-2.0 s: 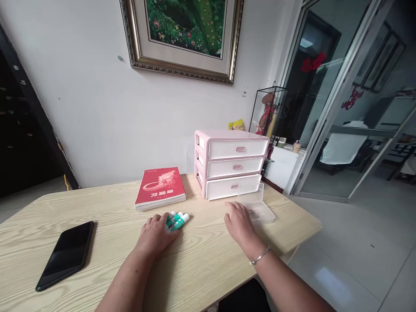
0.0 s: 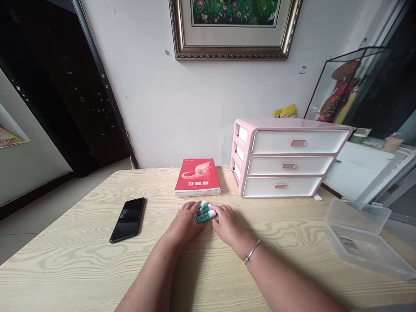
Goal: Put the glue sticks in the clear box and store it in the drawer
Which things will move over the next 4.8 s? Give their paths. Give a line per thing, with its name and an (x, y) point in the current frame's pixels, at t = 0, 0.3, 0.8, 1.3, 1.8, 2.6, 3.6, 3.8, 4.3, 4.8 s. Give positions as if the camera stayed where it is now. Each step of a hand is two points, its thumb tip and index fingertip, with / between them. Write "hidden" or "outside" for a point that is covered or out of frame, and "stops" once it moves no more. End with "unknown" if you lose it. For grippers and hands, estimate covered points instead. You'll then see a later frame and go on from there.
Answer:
green and white glue stick: (205, 217) (205, 219) (208, 217) (215, 220) (215, 218) (217, 250) stops
green and white glue stick: (202, 210) (204, 209) (203, 210) (203, 210) (203, 210) (203, 208) (202, 203) (205, 203) (220, 219) (220, 223)
white glue stick cap: (213, 213) (214, 218) (214, 215) (221, 216) (231, 206) (226, 215) (227, 221) stops
white glue stick cap: (209, 206) (210, 206) (210, 207) (210, 207) (210, 207) (209, 206) (205, 197) (216, 206) (219, 209) (222, 214)
left hand: (201, 224)/(203, 202) (202, 225)/(206, 204) (209, 223)/(210, 216) (219, 222)/(216, 230) (214, 220)/(212, 228) (207, 223)/(207, 220) (204, 205)/(202, 205) (207, 203)/(205, 202) (223, 221)/(219, 221) (224, 221)/(221, 236)
right hand: (215, 219)/(208, 210) (214, 221)/(209, 216) (215, 208)/(212, 214) (222, 207)/(215, 209) (228, 197)/(226, 200) (226, 218)/(222, 212) (222, 206)/(219, 203) (225, 198)/(218, 202) (227, 203)/(221, 204) (226, 210)/(217, 208)

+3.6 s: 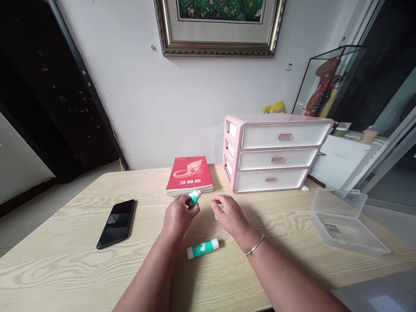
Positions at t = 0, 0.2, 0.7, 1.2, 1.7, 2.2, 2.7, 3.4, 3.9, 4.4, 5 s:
green and white glue stick: (192, 200) (195, 200) (210, 215) (210, 219) (208, 228) (210, 217) (197, 217) (195, 224) stops
green and white glue stick: (184, 200) (184, 200) (184, 200) (184, 200) (184, 200) (184, 200) (184, 200) (184, 200) (187, 198) (208, 201) hidden
white glue stick cap: (197, 194) (208, 203) (210, 206) (213, 210) (216, 214) (232, 202) (245, 193) (224, 215) (221, 220) stops
white glue stick cap: (192, 197) (192, 197) (192, 197) (192, 197) (192, 197) (192, 197) (192, 197) (192, 197) (193, 196) (213, 200) (237, 197)
left hand: (196, 202)/(194, 202) (198, 200)/(196, 199) (215, 217)/(211, 218) (215, 217)/(213, 232) (212, 217)/(215, 236) (214, 220)/(213, 215) (205, 213)/(205, 225) (192, 210)/(189, 205) (187, 205)/(185, 199) (203, 212)/(204, 208) (208, 209)/(206, 225)
right hand: (213, 202)/(211, 200) (216, 194)/(210, 198) (219, 199)/(213, 200) (217, 206)/(209, 204) (219, 209)/(211, 211) (218, 202)/(212, 201) (238, 189)/(231, 188) (225, 221)/(218, 215) (218, 202)/(216, 204) (218, 194)/(213, 202) (236, 191)/(229, 190)

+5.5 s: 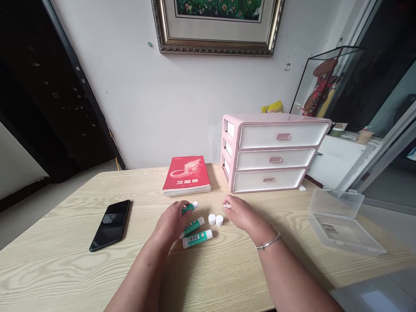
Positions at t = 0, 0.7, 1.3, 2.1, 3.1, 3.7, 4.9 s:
white glue stick cap: (228, 205) (223, 214) stops
left hand: (190, 211)/(191, 207) (186, 207)/(188, 208) (188, 207)/(191, 208) (190, 212)/(191, 209) (189, 212)/(190, 208) (177, 192)/(184, 202) unknown
right hand: (225, 208)/(223, 206) (225, 197)/(223, 201) (231, 193)/(225, 191) (229, 207)/(223, 204) (227, 208)/(222, 206) (215, 193)/(212, 201) (360, 125)/(317, 232)

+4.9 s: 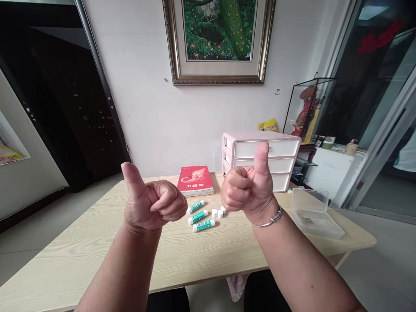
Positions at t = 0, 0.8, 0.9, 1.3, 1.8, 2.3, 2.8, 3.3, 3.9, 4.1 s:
green and white glue stick: (198, 217) (198, 217) (198, 217) (198, 217) (198, 217) (198, 217) (194, 208) (189, 197) (185, 188) (185, 188)
green and white glue stick: (196, 206) (196, 206) (196, 206) (196, 206) (196, 202) (193, 198) (201, 202) (201, 204) (200, 202) (200, 206)
white glue stick cap: (223, 209) (223, 209) (223, 209) (223, 209) (225, 209) (209, 191) (210, 194) (208, 198) stops
left hand: (122, 165)/(153, 206) (134, 174)/(157, 213) (152, 176)/(166, 209) (194, 202)/(194, 200) (197, 206)/(197, 201) (197, 200)/(196, 199) (204, 204)/(205, 202) (206, 206)/(208, 203) (203, 197)/(205, 208) (203, 197)/(204, 209)
right hand: (263, 145)/(250, 181) (260, 154)/(250, 189) (246, 159)/(241, 190) (226, 203)/(221, 200) (226, 211)/(220, 208) (209, 194)/(207, 189) (212, 195)/(208, 190) (209, 199)/(205, 193) stops

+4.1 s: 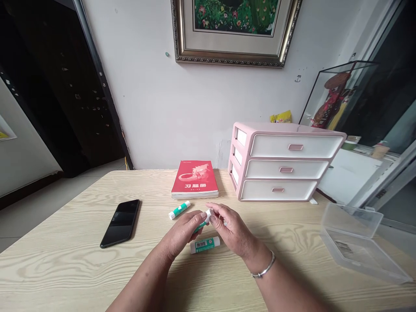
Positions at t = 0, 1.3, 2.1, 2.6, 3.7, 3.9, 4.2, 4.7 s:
green and white glue stick: (179, 210) (179, 210) (179, 210) (179, 210) (179, 210) (180, 204) (182, 205) (208, 212)
green and white glue stick: (202, 223) (207, 217) (207, 222) hidden (192, 226) (200, 239) stops
white glue stick cap: (219, 226) (219, 226) (219, 226) (219, 226) (217, 221) (215, 215) (213, 211) (219, 204)
white glue stick cap: (209, 214) (212, 212) (211, 216) hidden (198, 220) (208, 232) stops
right hand: (211, 217)/(205, 205) (219, 205)/(211, 206) (209, 213)/(205, 219) (227, 200)/(219, 202) (217, 223)/(215, 219) (216, 218)/(214, 215) (214, 213)/(212, 208) (222, 206)/(216, 197)

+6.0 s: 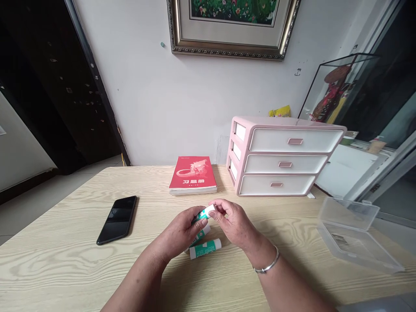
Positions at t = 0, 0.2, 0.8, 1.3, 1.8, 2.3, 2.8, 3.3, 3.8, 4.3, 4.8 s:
green and white glue stick: (205, 249) (205, 249) (205, 249) (205, 249) (205, 249) (205, 249) (205, 249) (211, 245) (214, 219) stops
green and white glue stick: (202, 215) (201, 217) (209, 218) (199, 212) (181, 211) (187, 210) (192, 212) stops
white glue stick cap: (211, 210) (210, 212) (213, 215) (207, 205) (183, 200) (193, 205) (199, 208) stops
white glue stick cap: (225, 223) (225, 223) (225, 223) (225, 223) (225, 223) (225, 223) (224, 220) (222, 204) (225, 199) (221, 200) (218, 206)
left hand: (209, 218)/(213, 215) (209, 221)/(212, 219) (209, 223)/(212, 215) (205, 209)/(204, 216) (183, 199)/(183, 215) (192, 208)/(186, 215) (193, 210)/(192, 203) (210, 256)/(209, 248) (209, 217)/(213, 217) (209, 211)/(210, 217) (210, 218)/(212, 225)
right hand: (210, 211)/(208, 207) (211, 211)/(209, 210) (216, 202)/(219, 213) (226, 194)/(222, 200) (231, 192)/(228, 198) (223, 211)/(226, 215) (223, 223)/(223, 222) (221, 200)/(221, 203) (228, 194)/(223, 197) (226, 196)/(219, 196) (219, 207)/(213, 200)

